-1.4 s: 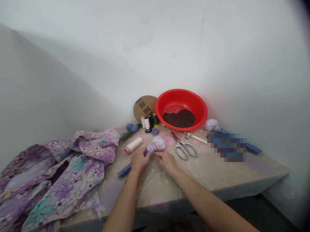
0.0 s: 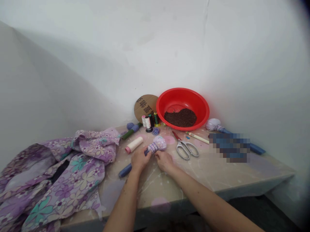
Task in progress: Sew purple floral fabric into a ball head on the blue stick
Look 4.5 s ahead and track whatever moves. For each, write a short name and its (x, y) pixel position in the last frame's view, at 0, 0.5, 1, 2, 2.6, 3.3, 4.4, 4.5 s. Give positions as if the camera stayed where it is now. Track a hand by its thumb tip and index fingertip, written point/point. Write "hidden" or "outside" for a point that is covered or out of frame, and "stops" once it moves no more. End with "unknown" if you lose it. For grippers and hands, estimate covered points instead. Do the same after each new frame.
left hand: (151, 152)/(148, 146) (151, 151)/(148, 147) (151, 151)/(148, 147) (151, 152)/(150, 147) (151, 151)/(148, 148) (151, 152)/(149, 149) (154, 151)/(149, 153) (154, 151)/(148, 153)
right hand: (156, 156)/(156, 157) (156, 155)/(155, 157) (156, 155)/(155, 154) (155, 154)/(154, 155) (155, 152)/(154, 153) (153, 144)/(153, 145) (148, 143)/(149, 145) (148, 136)/(148, 139)

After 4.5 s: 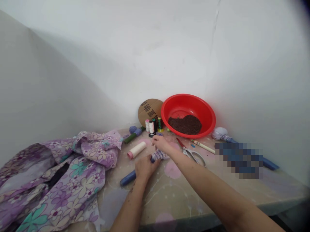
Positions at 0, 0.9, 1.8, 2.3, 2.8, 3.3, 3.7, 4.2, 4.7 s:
sewing needle with white thread: (152, 138) hidden hidden (167, 125) (156, 142) (157, 142) (160, 137) (164, 136) (169, 133)
left hand: (159, 159)/(152, 160) (159, 157)/(152, 159) (159, 159)/(152, 150) stops
right hand: (153, 142)/(152, 145) (158, 155)/(156, 152) (159, 152)/(156, 152) (168, 124)/(167, 126) (160, 144)/(156, 141) (158, 145)/(159, 146) (159, 138)/(160, 140) (164, 139)/(164, 141) (171, 137)/(167, 139)

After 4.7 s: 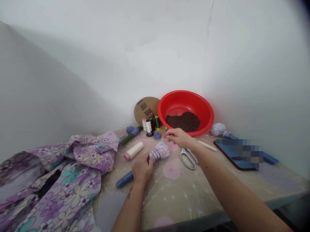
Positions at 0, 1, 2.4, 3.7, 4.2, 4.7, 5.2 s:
sewing needle with white thread: (165, 132) (155, 159) hidden hidden hidden (148, 135) (167, 101)
right hand: (168, 137)/(164, 139) (160, 163)/(155, 159) (158, 162)/(157, 163) (158, 152)/(159, 152) (150, 155)/(150, 154) (148, 136)/(148, 139) (169, 103)/(167, 103)

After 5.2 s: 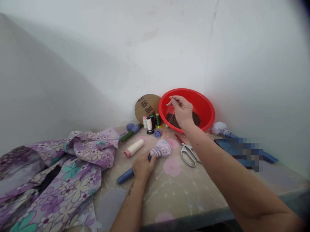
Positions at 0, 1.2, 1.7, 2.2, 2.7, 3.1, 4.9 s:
sewing needle with white thread: (170, 97) (168, 126) (164, 131) (160, 136) (168, 117) (166, 114) (156, 137)
right hand: (173, 100)/(170, 99) (169, 126)/(169, 126) (161, 150)/(158, 149) (160, 137)/(160, 138) (170, 118)/(170, 121) (168, 114)/(168, 119) (160, 135)/(162, 139)

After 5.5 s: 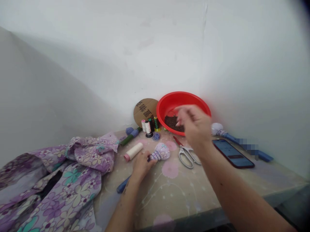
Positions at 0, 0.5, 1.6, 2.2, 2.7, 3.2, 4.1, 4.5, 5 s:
sewing needle with white thread: (177, 111) hidden (166, 125) (182, 108) (184, 107) (185, 97) (155, 151) (156, 158) (157, 160)
right hand: (185, 114)/(177, 113) (155, 152)/(151, 151) (169, 128)/(165, 128) (186, 110)/(181, 111) (187, 109)/(183, 111) (189, 102)/(181, 96) (157, 151)/(154, 152) (158, 159)/(155, 159) (159, 163)/(156, 159)

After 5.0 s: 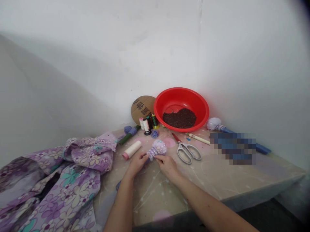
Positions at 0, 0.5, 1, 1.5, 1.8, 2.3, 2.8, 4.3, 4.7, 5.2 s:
sewing needle with white thread: (155, 157) (154, 158) (154, 158) hidden hidden hidden hidden (146, 139) (149, 131) (151, 143)
right hand: (158, 160)/(154, 157) (158, 161)/(154, 157) (158, 161)/(153, 157) (158, 161)/(154, 158) (157, 161)/(154, 159) (156, 160)/(154, 161) (155, 159)/(154, 158) (149, 145)/(148, 147) (149, 132)/(150, 134) (153, 146)/(152, 144)

